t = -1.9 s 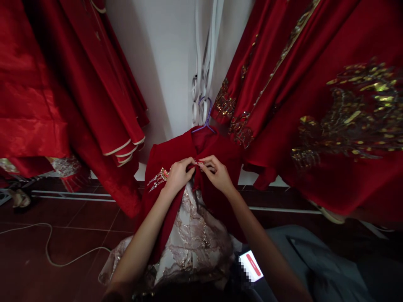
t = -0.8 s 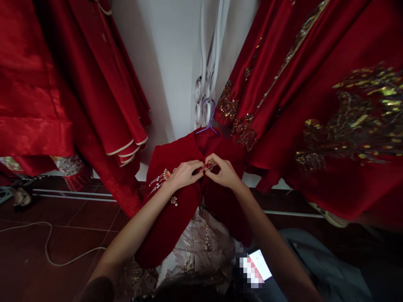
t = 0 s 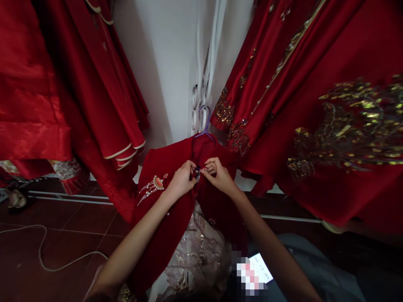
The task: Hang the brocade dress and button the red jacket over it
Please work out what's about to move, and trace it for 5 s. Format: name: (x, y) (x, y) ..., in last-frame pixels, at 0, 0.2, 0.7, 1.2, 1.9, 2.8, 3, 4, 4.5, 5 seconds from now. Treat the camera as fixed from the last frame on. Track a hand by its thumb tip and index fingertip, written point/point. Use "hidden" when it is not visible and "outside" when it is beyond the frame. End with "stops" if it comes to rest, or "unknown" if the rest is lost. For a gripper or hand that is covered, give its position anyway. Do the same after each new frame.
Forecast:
red buttoned jacket: (190, 183) (190, 182) (193, 175) (195, 172) (195, 175) (194, 176) stops
left hand: (194, 178)/(196, 168) (192, 178)/(189, 169) (191, 169)/(188, 166) (194, 169)/(190, 161) (193, 172)/(191, 170) (195, 173)/(194, 168) (198, 176)/(195, 170) (197, 176)/(198, 175) (196, 195)/(191, 174) (195, 235)/(189, 204)
right hand: (202, 172)/(204, 165) (204, 172)/(205, 168) (205, 169)/(205, 167) (201, 168)/(200, 167) (202, 170)/(201, 168) (200, 168)/(198, 167) (199, 169)/(197, 167) (199, 173)/(200, 168) (203, 183)/(209, 171) (210, 191)/(208, 190)

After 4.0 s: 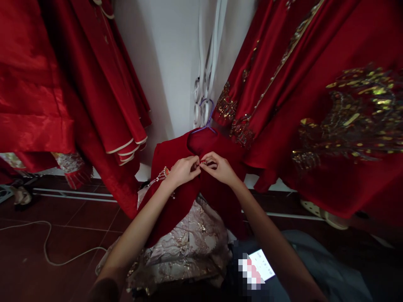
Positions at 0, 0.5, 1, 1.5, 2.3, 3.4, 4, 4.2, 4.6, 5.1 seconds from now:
left hand: (199, 170)/(200, 168) (198, 189)/(194, 168) (197, 229)/(192, 199) (200, 208)/(201, 192) (180, 181)/(174, 176) (176, 174)/(172, 169) (177, 176)/(174, 170) (177, 177)/(175, 172) (177, 177)/(175, 173) (176, 179)/(173, 176)
right hand: (202, 167)/(202, 162) (206, 178)/(211, 165) (213, 185)/(210, 185) (205, 182)/(200, 181) (192, 189)/(195, 181) (179, 174)/(176, 170) (180, 172)/(176, 170) (180, 173)/(176, 170) (181, 173)/(179, 170) (189, 174)/(187, 173)

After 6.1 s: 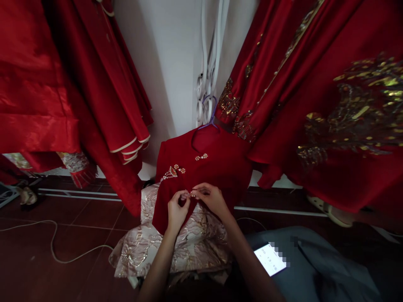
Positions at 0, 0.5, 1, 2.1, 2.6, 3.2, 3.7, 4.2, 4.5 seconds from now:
left hand: (189, 198)/(188, 193) (188, 198)/(187, 192) (188, 199)/(188, 195) (189, 197)/(188, 195) (189, 197)/(189, 196) (180, 168)/(183, 170) (188, 166)/(191, 169) (206, 159)/(205, 157) (204, 158)/(203, 159)
right hand: (194, 193)/(194, 190) (192, 192)/(191, 189) (192, 192)/(190, 189) (193, 196)/(195, 193) (193, 195)/(194, 193) (202, 197)/(200, 194) (202, 200)/(200, 197) (204, 204)/(203, 200) (198, 197)/(199, 197)

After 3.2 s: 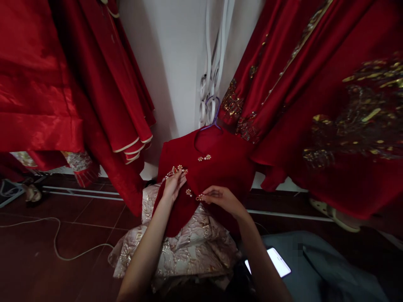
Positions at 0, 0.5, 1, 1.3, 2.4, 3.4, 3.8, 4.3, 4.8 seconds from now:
red buttoned jacket: (205, 174) (205, 174) (207, 175) (207, 174) (202, 154) (159, 190) (155, 197) (154, 194) (154, 194)
pink and gold brocade dress: (186, 242) (186, 242) (186, 242) (186, 242) (186, 242) (186, 242) (198, 218) (198, 217) (197, 221)
left hand: (182, 169)/(185, 171) (191, 167)/(193, 170) (209, 160)/(207, 158) (207, 159)/(206, 160) (170, 147)/(171, 134) (159, 178)/(158, 181) (166, 179)/(165, 165) (179, 146)/(179, 147) (175, 163)/(176, 163)
right hand: (204, 199)/(203, 195) (204, 202)/(202, 199) (206, 206)/(205, 202) (201, 198)/(201, 198) (222, 149)/(241, 143) (240, 166)/(247, 166) (243, 150)/(241, 145) (250, 145)/(248, 143) (251, 175)/(250, 178)

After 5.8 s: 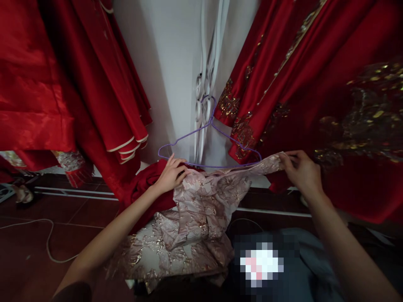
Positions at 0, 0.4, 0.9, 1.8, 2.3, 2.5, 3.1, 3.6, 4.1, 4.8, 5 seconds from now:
red buttoned jacket: (147, 193) (147, 193) (147, 193) (147, 193) (147, 193) (147, 193) (147, 193) (150, 188) (152, 185) (177, 178) (172, 177)
purple wire hanger: (210, 137) (207, 137) (210, 137) (217, 136) (217, 135) (217, 135) (215, 137) (215, 136) (214, 137) (219, 136) (215, 135)
left hand: (188, 174)/(188, 173) (186, 173)/(187, 171) (189, 175)/(190, 173) (163, 162)/(163, 165) (167, 159)/(167, 159) (164, 160)/(164, 161) (176, 146)/(177, 144) unknown
right hand: (281, 158)/(284, 156) (283, 159)/(285, 158) (282, 152)/(284, 150) (250, 136)/(250, 135) (248, 137)/(249, 136) (248, 137)/(250, 136) (242, 142)/(243, 142) (242, 146)/(242, 145) (243, 147)/(243, 146) (222, 146)/(227, 152) (208, 153)/(202, 156)

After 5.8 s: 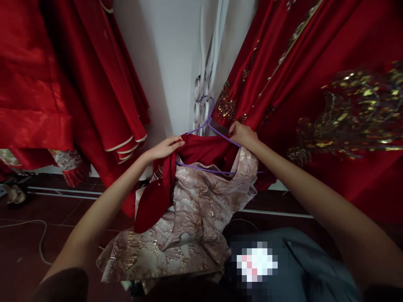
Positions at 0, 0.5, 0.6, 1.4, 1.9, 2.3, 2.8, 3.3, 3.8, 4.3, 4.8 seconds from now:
red buttoned jacket: (171, 166) (183, 154) (187, 154) (191, 154) (194, 153) (198, 154) (197, 166) (197, 167) (197, 167) (201, 163) (197, 166)
purple wire hanger: (207, 136) (208, 135) (208, 135) (209, 133) (207, 125) stops
left hand: (185, 141)/(182, 147) (187, 144)/(184, 147) (187, 144)/(184, 147) (192, 147)/(190, 149) (184, 144)/(182, 145) (186, 158)/(183, 156) (199, 168)/(200, 158) (196, 168)/(197, 165) (197, 170)/(200, 165) (207, 164)/(206, 164) (205, 170)/(207, 169)
right hand: (231, 139)/(231, 133) (280, 151)/(278, 149) (275, 157)/(271, 156) (266, 156)/(265, 155) (211, 172)/(210, 169) (225, 163)/(228, 160) (203, 165)/(206, 160) (205, 166)/(203, 162) (205, 164)/(202, 160) (211, 161)/(209, 156) (209, 169)/(208, 162)

